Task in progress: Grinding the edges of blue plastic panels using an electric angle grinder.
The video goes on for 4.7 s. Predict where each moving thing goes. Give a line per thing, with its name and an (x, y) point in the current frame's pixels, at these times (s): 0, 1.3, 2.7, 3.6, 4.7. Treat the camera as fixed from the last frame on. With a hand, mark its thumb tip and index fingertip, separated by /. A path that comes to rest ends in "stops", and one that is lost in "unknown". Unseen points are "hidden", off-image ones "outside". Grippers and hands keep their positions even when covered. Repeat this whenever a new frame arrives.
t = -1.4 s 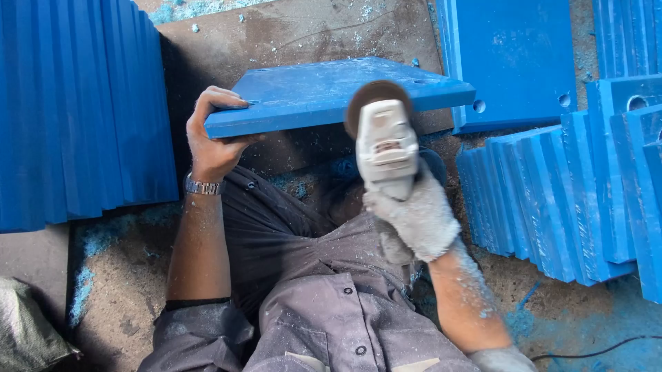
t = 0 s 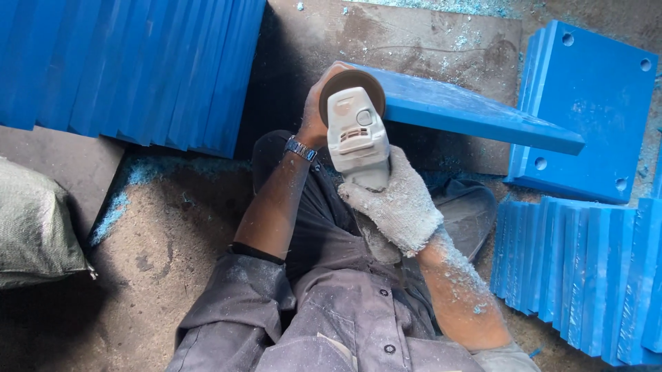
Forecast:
electric angle grinder: (365, 165) (496, 222) (422, 184) (392, 174) (445, 197)
blue plastic panel: (455, 109) (438, 109) (433, 113) (429, 113) (419, 109)
left hand: (369, 113)/(360, 79) (371, 125)/(358, 91) (376, 129)/(362, 100) (375, 139)/(363, 105) (370, 140)/(362, 116)
right hand: (343, 190)/(369, 154) (487, 215)/(483, 196) (416, 197)/(411, 172) (383, 179)/(380, 161) (436, 207)/(430, 189)

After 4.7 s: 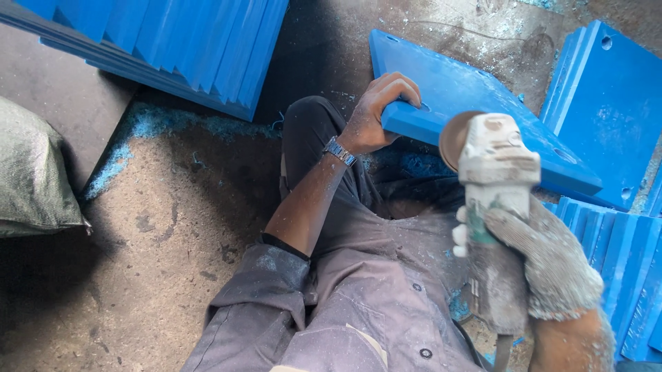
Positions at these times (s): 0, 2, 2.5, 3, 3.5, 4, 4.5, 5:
electric angle grinder: (496, 207) outside outside outside outside hidden hidden hidden
blue plastic panel: (481, 109) hidden hidden (515, 92) (457, 166) (424, 114) outside hidden
right hand: (491, 217)/(479, 196) outside (455, 365)/outside (503, 333)/(510, 338) (526, 221)/(502, 203) (440, 109)/(425, 100) outside unknown

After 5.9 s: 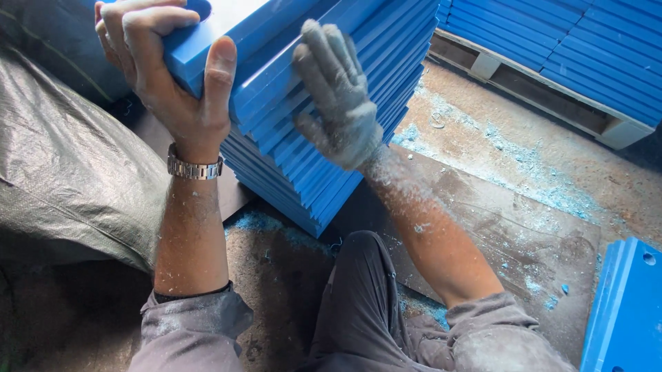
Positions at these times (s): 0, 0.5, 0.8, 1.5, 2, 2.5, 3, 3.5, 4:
blue plastic panel: (248, 16) (230, 19) (234, 25) (194, 32) hidden hidden hidden hidden hidden
blue plastic panel: (639, 315) (639, 315) (639, 315) (639, 315) outside outside outside (538, 284) (480, 284)
left hand: (231, 56)/(190, 31) (214, 60)/(176, 36) (220, 61)/(180, 28) (233, 100)/(163, 55) (495, 309)/(492, 296) (454, 315)/(449, 304) (422, 298)/(418, 292) (447, 245)/(444, 252) (418, 244)/(403, 232)
right hand: (301, 109)/(308, 49) (348, 60)/(351, 22) (236, 208)/(219, 152) (418, 226)/(422, 212) (577, 347)/(606, 357) (586, 363)/(593, 368) (544, 312)/(593, 323) (460, 339)/(491, 318) outside

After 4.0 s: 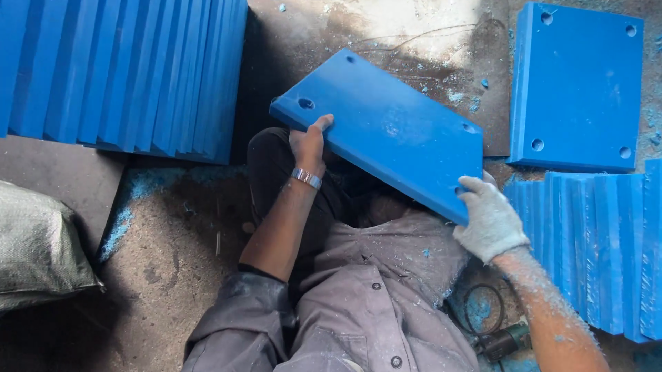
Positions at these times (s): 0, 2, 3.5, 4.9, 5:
electric angle grinder: (509, 339) (521, 343) (628, 282) (560, 248) (596, 256)
blue plastic panel: (388, 129) (548, 135) (493, 178) (497, 171) (490, 171)
left hand: (330, 121)/(315, 116) (370, 86)/(356, 62) (402, 166)/(401, 141) stops
right hand: (455, 233)/(459, 201) (502, 325)/(518, 349) (587, 291)/(571, 240) (502, 250)/(503, 227) (541, 252)/(542, 229)

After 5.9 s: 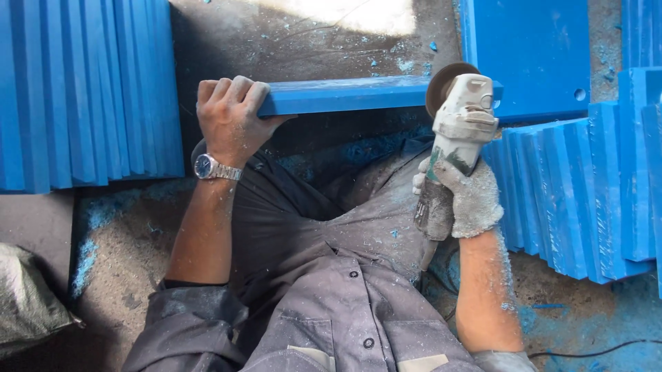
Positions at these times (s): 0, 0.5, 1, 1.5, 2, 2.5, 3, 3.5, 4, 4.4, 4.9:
electric angle grinder: (455, 151) (398, 146) (314, 145) (337, 145) (296, 153) (277, 153) (279, 175) (359, 173) (429, 182) (461, 174) (526, 207)
blue plastic panel: (357, 95) (340, 83) (348, 83) (348, 82) (340, 84) (341, 83) (349, 91) (343, 93) (350, 100) (351, 100) (379, 80)
left hand: (292, 113)/(263, 93) (258, 100)/(215, 76) (257, 103)/(214, 80) (257, 103)/(215, 82) (255, 102)/(212, 79) (254, 101)/(210, 77) (259, 109)/(215, 84) (260, 111)/(218, 89) (262, 118)/(221, 94) (262, 116)/(226, 93) (299, 91)/(273, 63)
right hand: (433, 166)/(438, 145) (378, 163)/(381, 144) (309, 173)/(314, 149) (324, 167)/(328, 147) (277, 181)/(289, 153) (264, 183)/(274, 155) (273, 191)/(276, 170) (348, 187)/(349, 166) (417, 197)/(417, 168) (450, 186)/(447, 163) (524, 216)/(512, 192)

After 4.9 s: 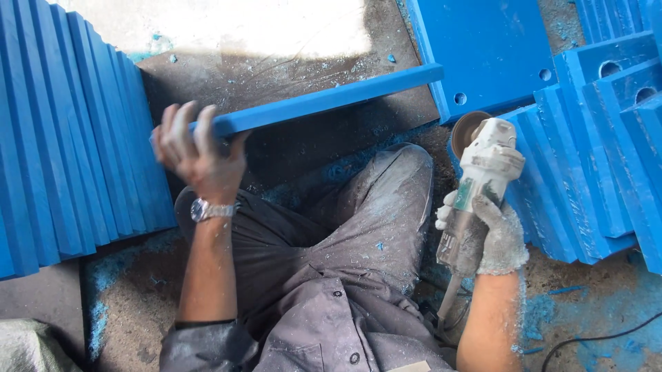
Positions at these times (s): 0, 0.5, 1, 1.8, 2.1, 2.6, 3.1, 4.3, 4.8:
electric angle grinder: (479, 191) (478, 208) (485, 210) (489, 184) (491, 161) (490, 145) (435, 153) (474, 154) (392, 168)
left hand: (246, 126)/(210, 108) (415, 69)/(420, 41) unknown
right hand: (475, 200)/(467, 179) (476, 218)/(463, 194) (482, 223)/(468, 194) (475, 208)/(485, 151) (480, 176)/(488, 127) (478, 157)/(474, 125) (417, 177)/(425, 143) (462, 170)/(466, 130) (372, 192)/(376, 163)

